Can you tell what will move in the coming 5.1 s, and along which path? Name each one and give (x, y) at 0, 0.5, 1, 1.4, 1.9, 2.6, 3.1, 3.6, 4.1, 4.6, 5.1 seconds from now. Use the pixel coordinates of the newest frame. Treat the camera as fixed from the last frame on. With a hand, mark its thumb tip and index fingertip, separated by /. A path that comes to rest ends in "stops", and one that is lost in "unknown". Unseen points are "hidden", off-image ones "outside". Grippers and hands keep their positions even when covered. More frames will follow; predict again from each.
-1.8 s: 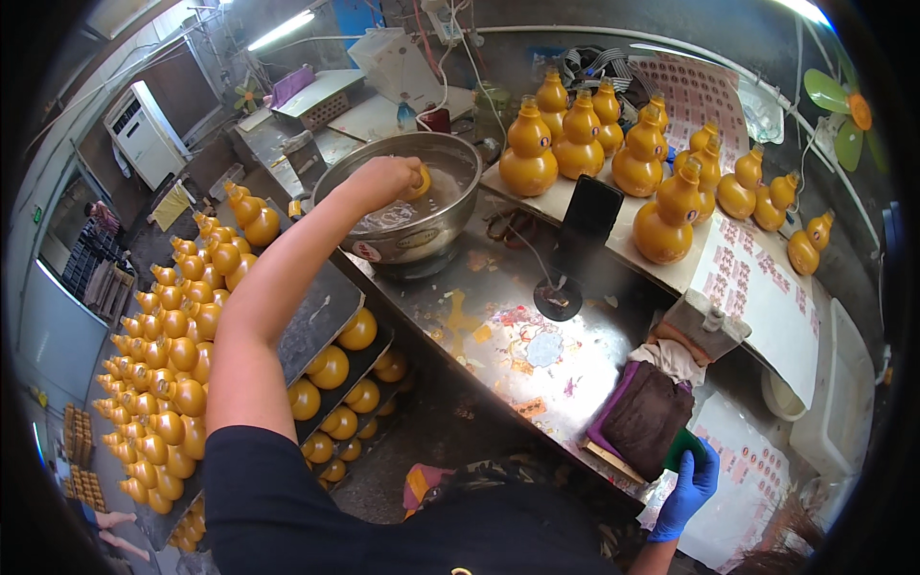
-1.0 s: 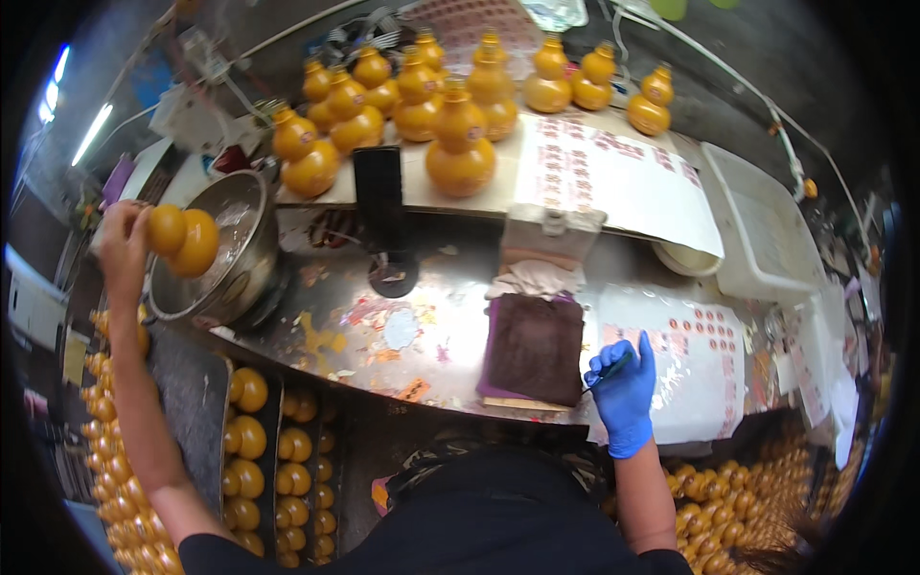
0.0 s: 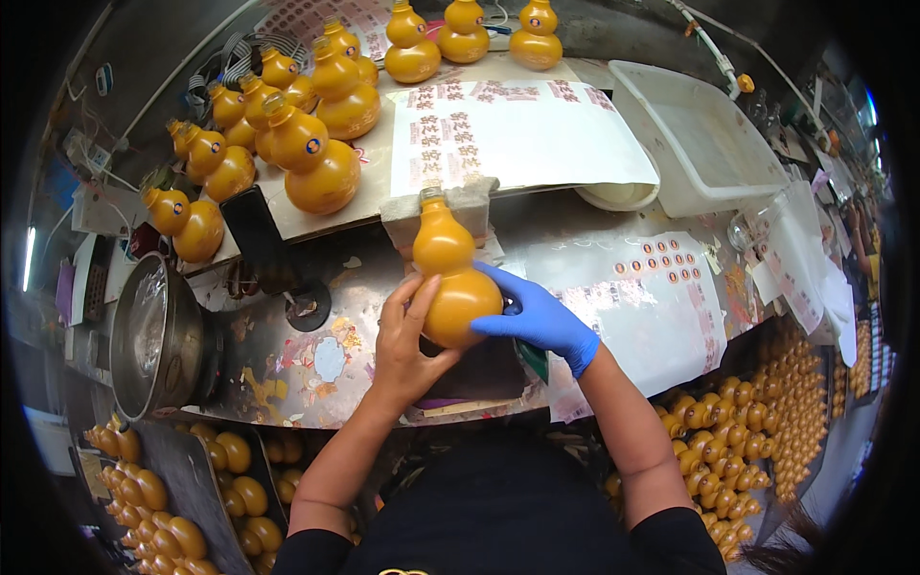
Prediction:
green squeegee card: (532, 356) (611, 399) (668, 375) (646, 381) (644, 448) (639, 450) (562, 431) (548, 404) (535, 379) stops
barcode and text decal: hidden hidden (700, 335) (672, 323) (642, 376) (625, 373) (515, 287) (453, 316) (461, 315) stops
left hand: (458, 345)/(432, 278) (446, 335)/(410, 273) (447, 333)/(412, 272) (452, 335)/(413, 274) (451, 335)/(414, 274) (464, 338)/(420, 272) (465, 344)/(419, 270) (444, 309)/(415, 260) (455, 332)/(428, 274) stops
right hand: (472, 322)/(472, 264) (629, 345)/(638, 325) (697, 350)/(693, 342) (669, 337)/(672, 316) (653, 403)/(653, 369) (632, 394)/(621, 384) (532, 365)/(521, 296) (487, 380)/(479, 318) (473, 325)/(482, 287) (478, 315)/(474, 292) (477, 317)/(478, 291)

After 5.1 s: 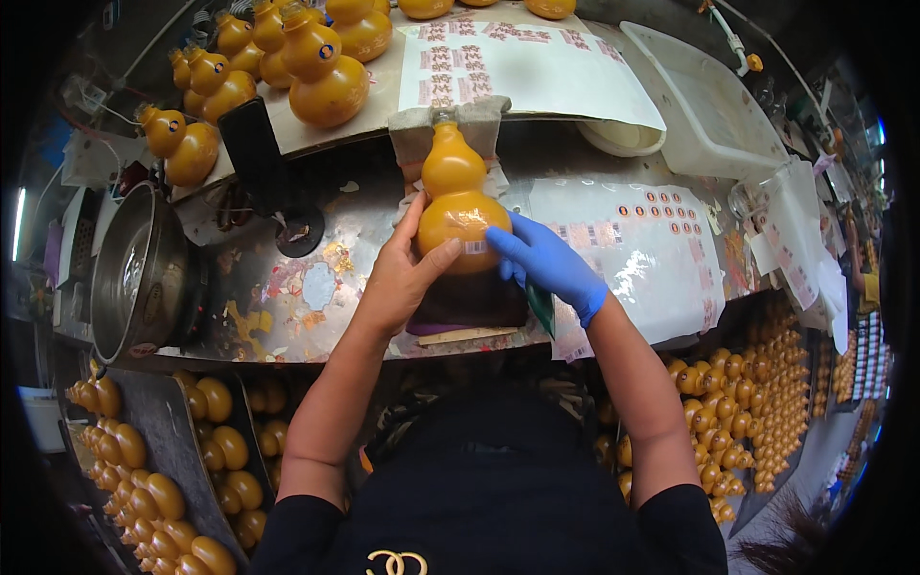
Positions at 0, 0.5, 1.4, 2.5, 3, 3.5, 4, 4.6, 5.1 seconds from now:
green squeegee card: (540, 306) (543, 312) (538, 311) (498, 277) (502, 280) (547, 265) (536, 282) (535, 277) (536, 275)
left hand: (461, 244)/(434, 194) (453, 248)/(428, 199) (458, 239)/(438, 195) (457, 257)/(433, 195) (457, 252)/(432, 190) (468, 222)/(429, 174) (460, 226)/(423, 179) (449, 219)/(430, 184) (438, 205)/(428, 183)
right hand: (485, 235)/(483, 218) (479, 248)/(485, 211) (485, 235)/(488, 215) (512, 261)/(529, 252) (499, 285)/(514, 253) (569, 236)/(553, 238) (480, 216)/(496, 215) (483, 208)/(495, 220) (486, 206)/(491, 225)

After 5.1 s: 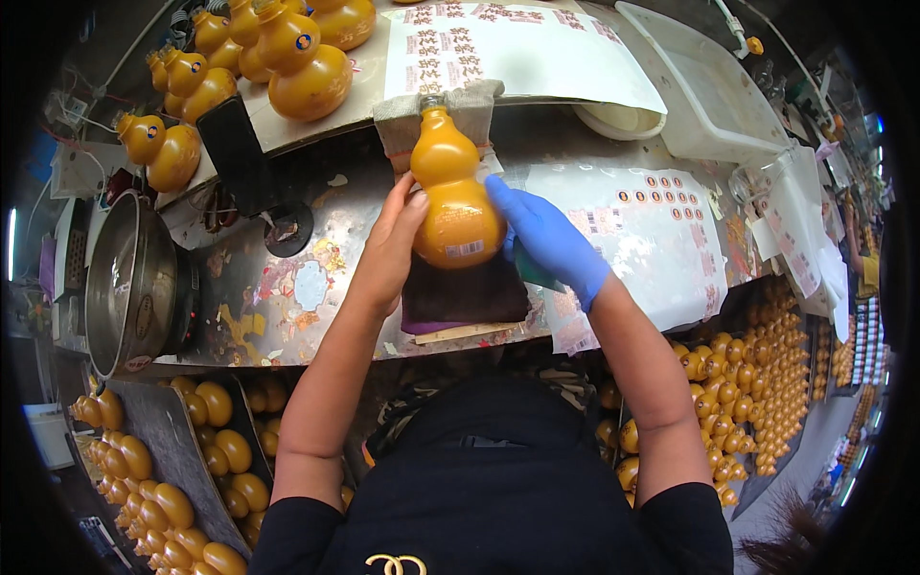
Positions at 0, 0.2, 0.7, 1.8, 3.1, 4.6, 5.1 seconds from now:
green squeegee card: (535, 267) (533, 298) (534, 291) (527, 282) (506, 256) (472, 181) (492, 214)
left hand: (429, 199)/(419, 174) (453, 243)/(422, 182) (439, 218)/(419, 180) (407, 201)/(414, 180) (423, 204)/(419, 175) (458, 209)/(426, 181) (429, 191)/(424, 178)
right hand: (481, 197)/(487, 215) (472, 246)/(485, 201) (477, 220)/(480, 206) (489, 198)/(482, 209) (515, 267)/(511, 250) (468, 189)/(458, 154) (488, 211)/(506, 180)

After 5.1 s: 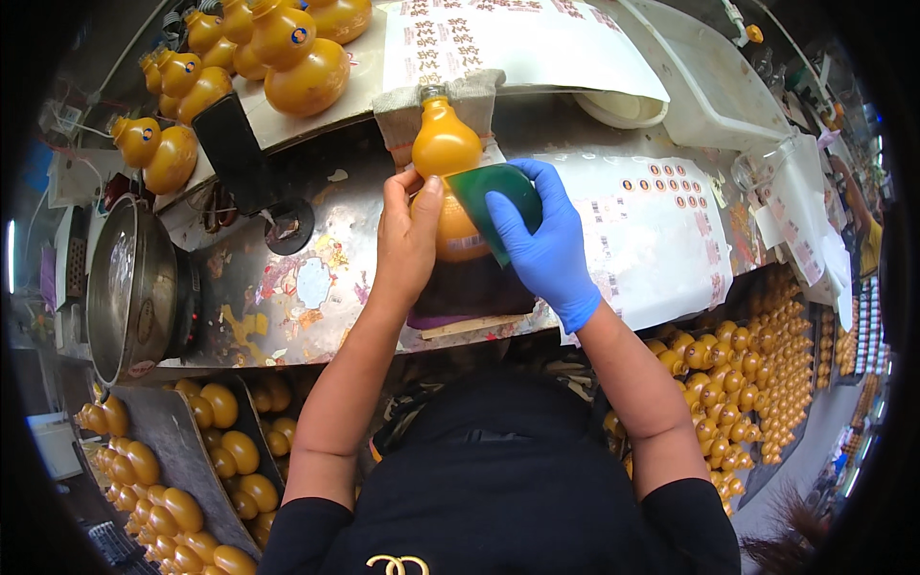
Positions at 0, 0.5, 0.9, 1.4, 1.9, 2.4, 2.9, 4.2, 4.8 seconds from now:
yellow gourd-shaped bottle: (451, 187) (454, 187) (458, 183) (456, 192) (456, 205) (456, 199) (456, 193) stops
green squeegee card: (496, 204) (522, 212) (471, 268) (555, 224) (540, 67) (597, 167) (590, 230) (537, 288) (540, 291)
Chinese character decal: hidden hidden hidden outside (504, 3) (557, 64) (535, 108) (462, 212) (463, 213)
left hand: (431, 182)/(425, 170) (427, 191)/(426, 168) (411, 189)/(425, 169) (454, 264)/(415, 179) (459, 272)/(428, 206) (460, 264)/(429, 196) (459, 259)/(425, 178) (443, 228)/(421, 183) (444, 236)/(417, 184)
right hand: (491, 201)/(509, 170) (518, 210)/(544, 187) (490, 299)/(459, 288) (554, 230)/(551, 216) (539, 23)/(527, 10) (571, 110)/(570, 74) (566, 137)/(539, 121) (486, 214)/(488, 186) (487, 222)/(487, 188)

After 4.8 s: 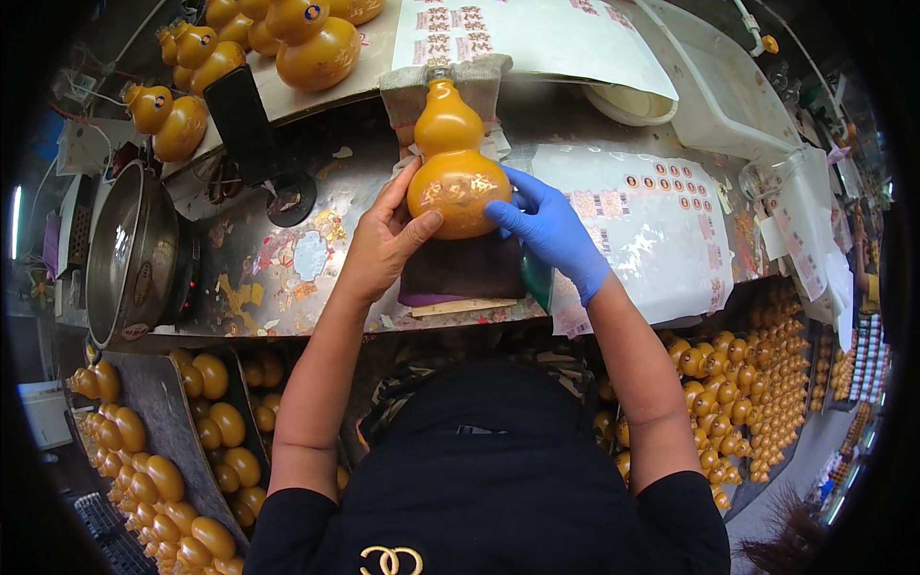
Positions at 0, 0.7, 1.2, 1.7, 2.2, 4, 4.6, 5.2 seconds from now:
green squeegee card: (536, 277) (496, 239) (529, 233) (449, 240) (554, 261) (526, 260) (529, 259) (531, 253)
left hand: (442, 213)/(420, 163) (446, 208)/(424, 160) (434, 200)/(424, 162) (428, 195)/(433, 163) (423, 192)/(421, 160) (477, 205)/(417, 135) (468, 179)/(439, 135) (433, 189)/(432, 173)
right hand: (486, 203)/(490, 172) (487, 240)/(516, 217) (518, 230)/(540, 213) (452, 257)/(435, 240) (545, 193)/(532, 202) (492, 178)/(479, 187) (498, 177)/(480, 192) (487, 176)/(478, 187)

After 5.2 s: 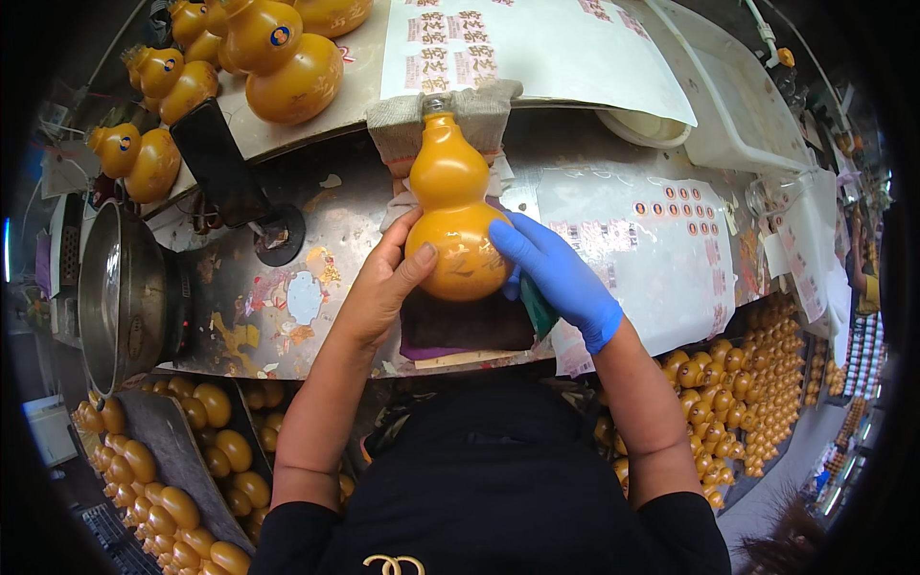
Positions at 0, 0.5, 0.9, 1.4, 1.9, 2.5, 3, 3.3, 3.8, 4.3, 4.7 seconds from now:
yellow gourd-shaped bottle: (456, 221) (454, 220) (452, 218) (459, 218) (465, 213) (473, 236) (465, 223) (457, 215) (445, 220) (438, 217) (428, 223)
green squeegee card: (538, 306) (537, 297) (502, 269) (547, 250) (428, 300) (437, 206) (458, 181) (490, 214) (530, 230) (675, 233) (697, 226)
Chinese character decal: (460, 260) (460, 251) (450, 261) (464, 247) (474, 241) (473, 246) (468, 242) (467, 255) (451, 252) (439, 251) (431, 257)
left hand: (433, 245)/(429, 210) (407, 229)/(423, 207) (431, 234)/(420, 188) (409, 215)/(431, 196) (423, 213)/(452, 202) (395, 201)/(438, 191) (390, 207)/(435, 194) (417, 224)/(431, 196) (391, 215)/(410, 195) (370, 248)/(388, 200) (369, 250)/(380, 207)
right hand: (493, 228)/(480, 227) (511, 220)/(486, 231) (499, 269)/(517, 229) (540, 245)/(560, 220) (443, 323)/(412, 292) (441, 211)/(418, 175) (457, 198)/(441, 155) (490, 225)/(486, 178) (535, 225)/(552, 204) (675, 188)/(670, 177) (673, 194)/(667, 180)

